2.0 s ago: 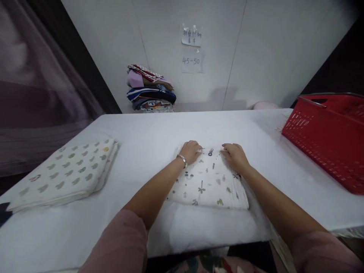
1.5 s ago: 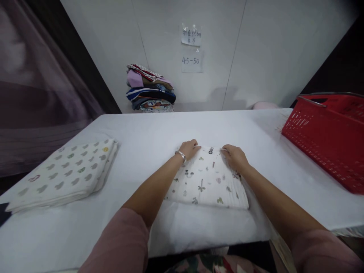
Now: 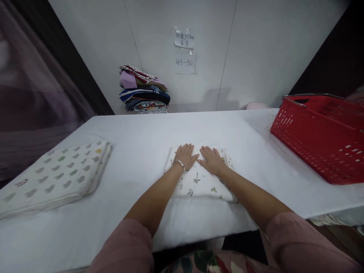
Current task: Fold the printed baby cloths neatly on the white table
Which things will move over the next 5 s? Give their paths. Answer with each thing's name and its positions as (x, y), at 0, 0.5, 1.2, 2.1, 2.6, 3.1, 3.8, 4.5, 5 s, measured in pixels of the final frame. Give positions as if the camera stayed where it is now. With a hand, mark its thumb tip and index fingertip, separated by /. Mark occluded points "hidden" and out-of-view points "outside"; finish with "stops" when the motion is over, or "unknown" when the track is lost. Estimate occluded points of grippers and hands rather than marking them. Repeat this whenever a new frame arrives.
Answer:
white baby cloth with small animal prints: (202, 173) (202, 173) (202, 173) (202, 173) (200, 175) (198, 183) (198, 182) (200, 183) (197, 181)
left hand: (197, 155)/(194, 147) (198, 155)/(195, 147) (180, 148)/(177, 144) (174, 163)/(169, 164) (172, 164)/(171, 166) (171, 184)/(165, 181) (167, 161)/(163, 165) (173, 170)/(163, 162) (190, 178)/(180, 166)
right hand: (199, 160)/(199, 150) (209, 159)/(214, 149) (209, 159)/(214, 150) (209, 158)/(214, 148) (224, 183)/(227, 170) (229, 175)/(230, 165) stops

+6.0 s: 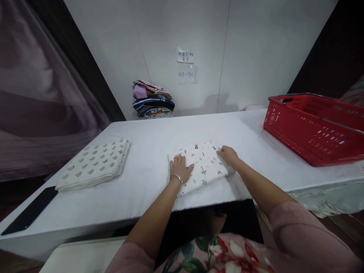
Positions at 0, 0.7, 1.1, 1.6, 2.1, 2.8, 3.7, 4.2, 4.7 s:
right hand: (219, 151)/(221, 153) (219, 148)/(220, 151) (215, 148)/(219, 150) (215, 147)/(219, 149) (215, 146)/(218, 149) (215, 146)/(215, 145) (224, 166)/(225, 157) (232, 168)/(234, 160) (233, 181)/(233, 180)

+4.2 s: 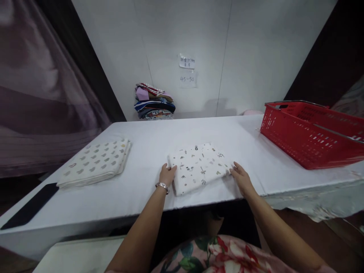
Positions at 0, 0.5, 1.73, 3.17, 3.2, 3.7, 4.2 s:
white baby cloth with small animal prints: (199, 166) (200, 166) (212, 173) (211, 173) (211, 173) (218, 174) (218, 168)
left hand: (176, 166)/(167, 164) (179, 165)/(177, 165) (198, 156)/(194, 157) (205, 151)/(197, 156) (205, 152)/(197, 156) (203, 158)/(197, 159) (200, 159)/(195, 157)
right hand: (230, 168)/(233, 161) (231, 181)/(231, 180) (228, 172)/(228, 168) (227, 171)/(226, 166) (228, 171)/(227, 166) (232, 167)/(227, 166) (228, 154)/(225, 148)

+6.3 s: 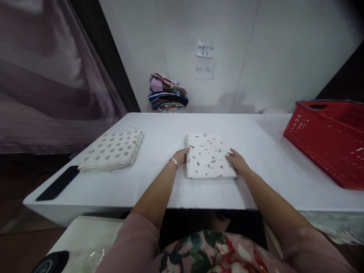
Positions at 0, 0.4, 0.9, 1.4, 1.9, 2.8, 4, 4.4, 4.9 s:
right hand: (225, 155)/(228, 148) (228, 164)/(227, 158) (190, 161)/(193, 161) (192, 161)/(192, 162) (194, 148)/(192, 149) (188, 140)/(188, 140) (188, 146)/(185, 144) (196, 172)/(191, 164) (230, 182)/(227, 171)

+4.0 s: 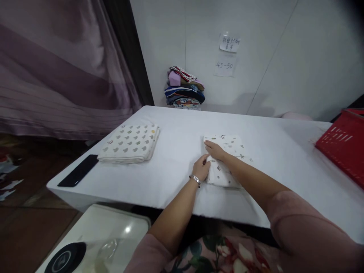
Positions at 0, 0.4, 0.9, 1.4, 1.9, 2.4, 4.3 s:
white baby cloth with small animal prints: (227, 159) (230, 160) (229, 159) (230, 160) (232, 162) (231, 161) (233, 168)
right hand: (206, 147)/(203, 144) (217, 176)/(211, 167) (255, 193)/(251, 180) (251, 193)/(246, 181) (215, 184)/(211, 176) (223, 179)/(217, 175) (246, 163)/(245, 163)

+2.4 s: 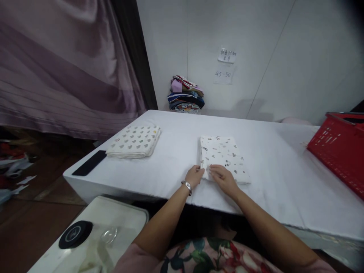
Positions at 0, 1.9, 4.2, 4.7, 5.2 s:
white baby cloth with small animal prints: (222, 158) (225, 166) (195, 158) (191, 161) (203, 160)
left hand: (204, 168)/(202, 169) (209, 154)/(208, 156) (171, 149)/(175, 150) unknown
right hand: (213, 173)/(209, 170) (237, 161)/(237, 161) (242, 153)/(240, 148) (221, 158)/(221, 157) (236, 168)/(237, 163)

